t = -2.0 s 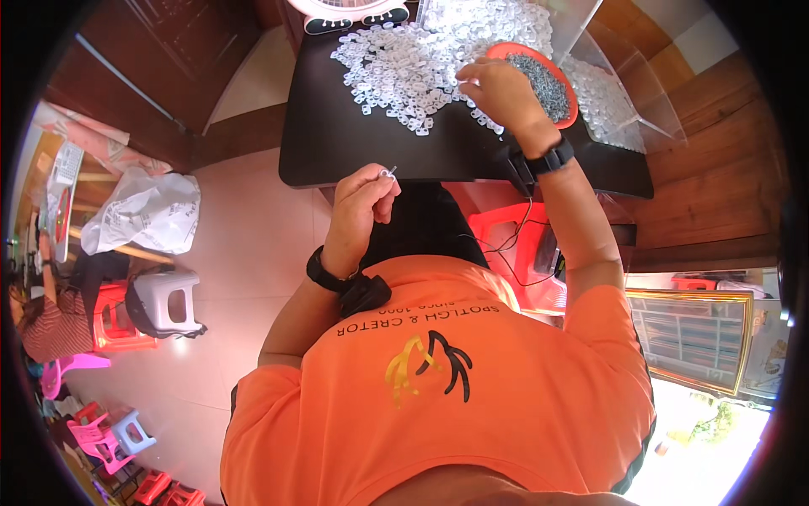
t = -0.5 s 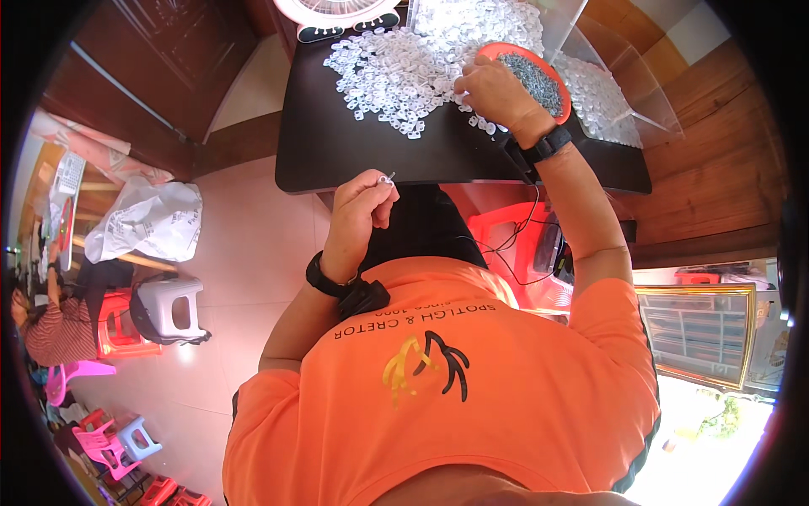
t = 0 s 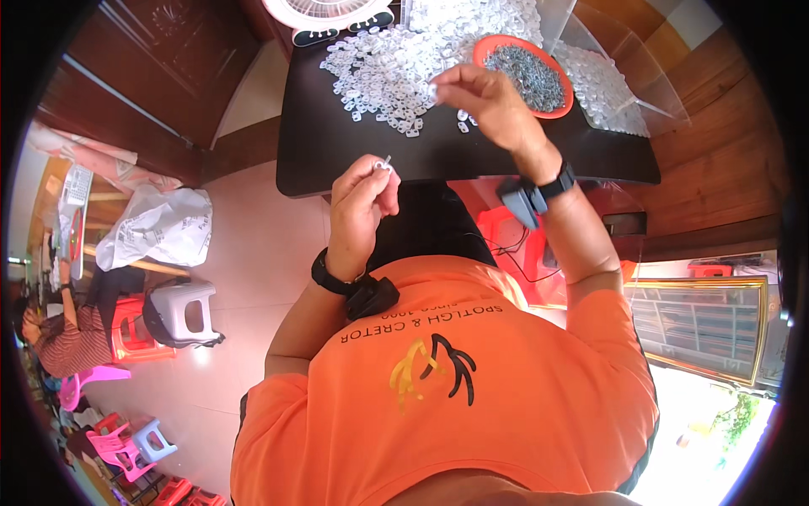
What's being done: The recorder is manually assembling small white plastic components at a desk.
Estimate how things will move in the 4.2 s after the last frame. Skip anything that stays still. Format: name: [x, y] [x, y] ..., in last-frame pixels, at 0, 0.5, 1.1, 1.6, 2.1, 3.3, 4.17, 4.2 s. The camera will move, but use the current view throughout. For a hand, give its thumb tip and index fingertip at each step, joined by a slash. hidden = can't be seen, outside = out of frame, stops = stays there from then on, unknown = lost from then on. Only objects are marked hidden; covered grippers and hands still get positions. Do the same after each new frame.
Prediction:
small white plastic piece: [383, 167] [387, 167] [393, 171] [406, 180] [409, 181] [415, 181] hidden hidden
small white plastic piece: [432, 89] [405, 173] [415, 172] [418, 167] [415, 172] [419, 179] hidden hidden
small metal pin: [388, 159] [392, 160] [400, 164] [412, 175] hidden hidden hidden hidden
left hand: [382, 171]/[394, 187] [380, 172]/[397, 184] [390, 174]/[405, 187] [404, 184]/[408, 203] [408, 184]/[412, 203] [406, 174]/[424, 187] [405, 177]/[421, 195] [405, 179]/[420, 196]
right hand: [442, 92]/[436, 90] [418, 179]/[409, 167] [425, 177]/[415, 163] [429, 170]/[419, 161] [424, 173]/[416, 166] [418, 196]/[415, 167] [417, 196]/[417, 178] [417, 197]/[417, 179]

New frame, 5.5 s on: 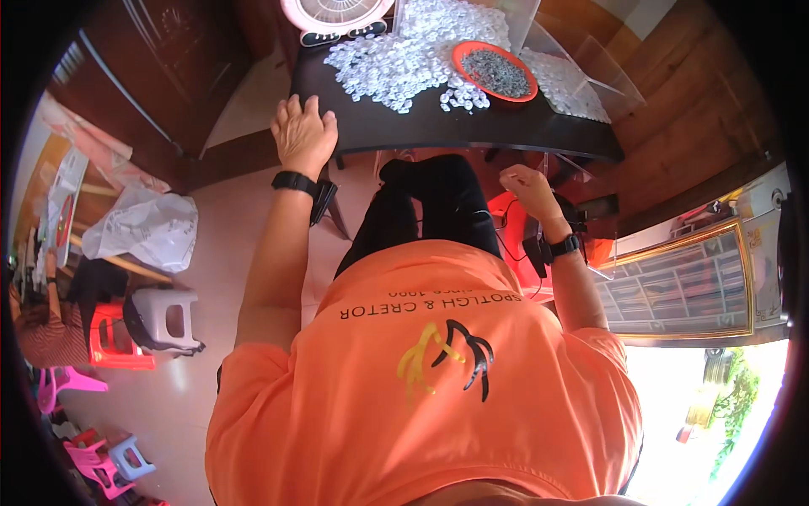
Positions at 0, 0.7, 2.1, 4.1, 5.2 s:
left hand: [328, 113]/[312, 98] [334, 113]/[322, 97] [329, 118]/[315, 98] [318, 138]/[312, 114] [385, 43]/[405, 52]
right hand: [502, 181]/[501, 179] [547, 155]/[534, 152] [567, 160]/[550, 159] unknown

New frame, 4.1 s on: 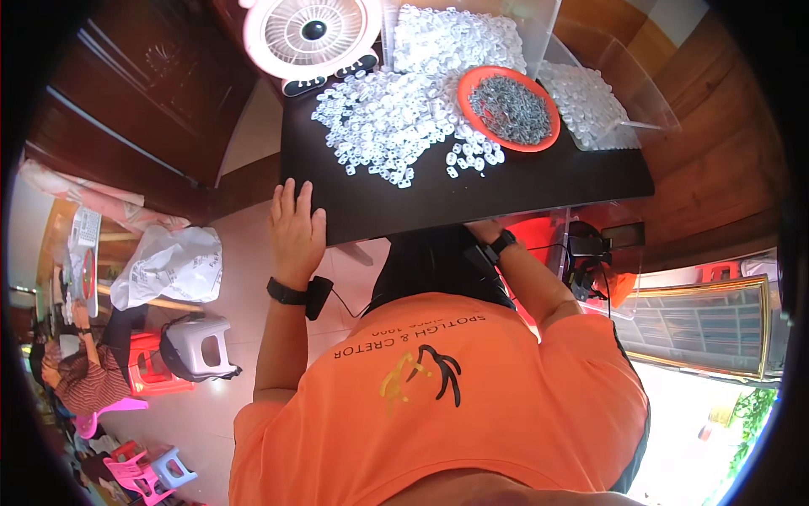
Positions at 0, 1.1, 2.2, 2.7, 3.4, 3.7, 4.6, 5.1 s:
left hand: [316, 213]/[306, 186] [370, 96]/[396, 102] [382, 107]/[402, 118] [382, 112]/[392, 120] [375, 108]/[379, 123] [371, 107]/[376, 119] [384, 118]/[399, 125] [382, 109]/[391, 121]

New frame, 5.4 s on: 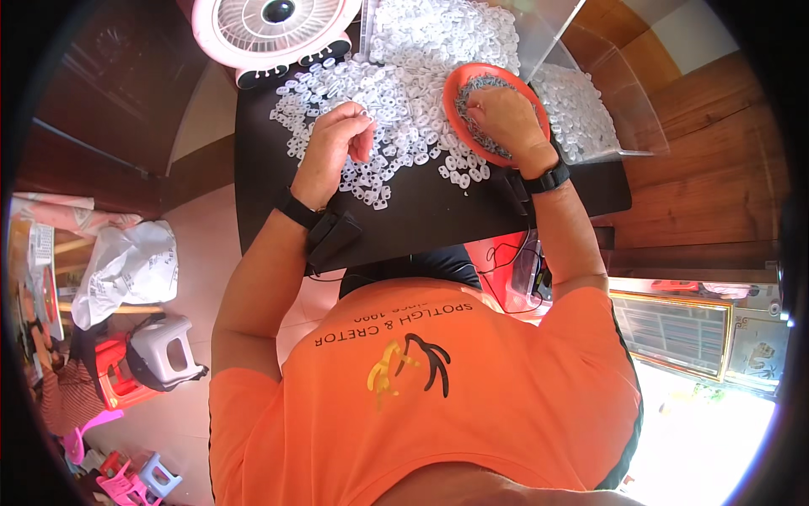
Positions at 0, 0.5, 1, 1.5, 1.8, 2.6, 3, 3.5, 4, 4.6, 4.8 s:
small white plastic piece: [364, 114] [373, 118] [364, 113] [366, 115] [366, 116] [365, 116] [361, 119] [331, 100] [335, 101] stops
left hand: [364, 117]/[371, 132] [369, 120]/[376, 136] [362, 116]/[368, 130] [367, 118]/[369, 135] [366, 118]/[369, 134] [365, 121]/[366, 138] [362, 121]/[367, 139] [325, 100]/[337, 114] unknown
right hand: [471, 109]/[476, 109] [442, 105]/[447, 105] [388, 113]/[381, 110] [380, 113]/[377, 116] [378, 112]/[375, 114] [375, 115]/[373, 118] [372, 119]/[371, 121] [371, 149]/[361, 137] [386, 133]/[381, 127] [383, 136]/[380, 128] [380, 138]/[380, 130]

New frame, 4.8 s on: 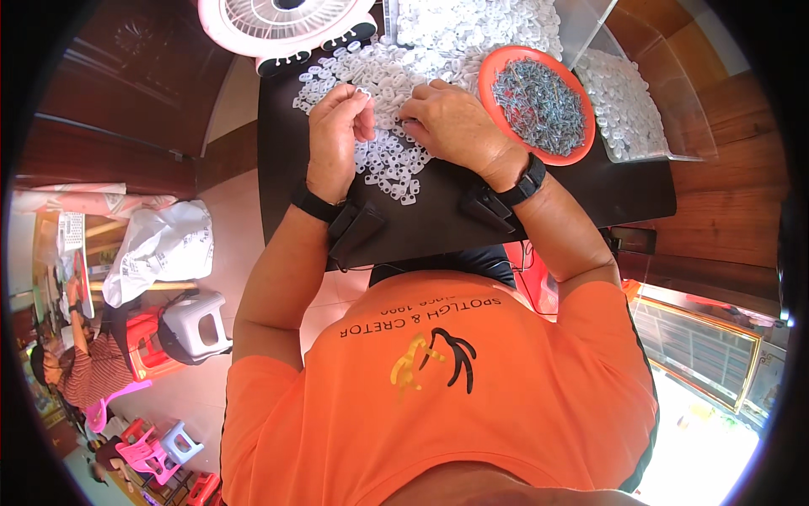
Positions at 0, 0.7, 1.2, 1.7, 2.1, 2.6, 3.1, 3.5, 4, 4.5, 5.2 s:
right hand: [411, 125]/[410, 117] [409, 99]/[402, 91] [416, 96]/[410, 83] [408, 121]/[406, 115] [402, 128]/[397, 118] [406, 115]/[403, 109] [392, 109]/[390, 99] [389, 122]/[390, 108] [399, 98]/[396, 95] [402, 101]/[395, 96] [395, 112]/[385, 105]

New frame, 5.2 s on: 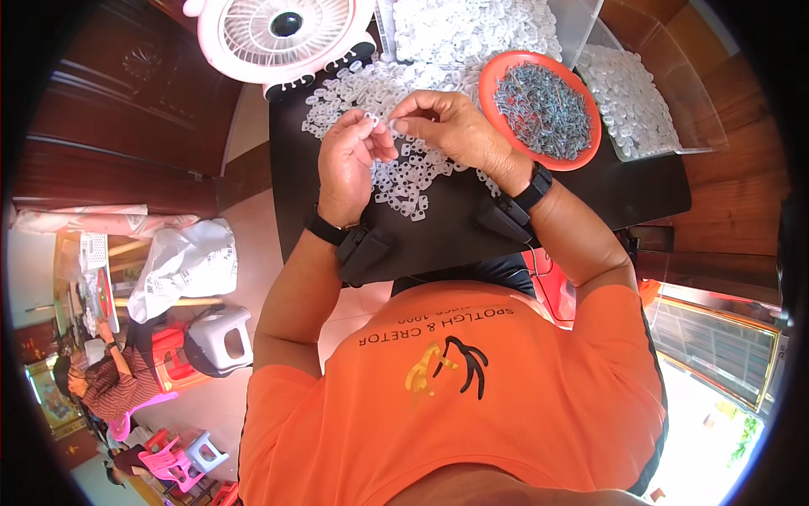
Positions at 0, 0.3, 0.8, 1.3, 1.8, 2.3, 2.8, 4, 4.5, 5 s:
small white plastic piece: [372, 119] [383, 122] [386, 124] [387, 125] [389, 124] [388, 127] [382, 122] [389, 133] [390, 129] [390, 126]
left hand: [364, 118]/[377, 129] [384, 126]/[390, 139] [386, 127]/[391, 142] [386, 128]/[393, 145] [388, 130]/[395, 145] [387, 132]/[395, 145] [383, 125]/[397, 140] [373, 129]/[400, 134] [377, 125]/[393, 128] [375, 123]/[390, 136]
right hand: [399, 130]/[389, 124] [407, 110]/[397, 107] [406, 116]/[396, 110] [400, 125]/[390, 120] [401, 123]/[392, 118] [397, 128]/[387, 122] [394, 134]/[384, 116] [389, 145]/[380, 128] [387, 145]/[380, 113] [390, 143]/[387, 120]

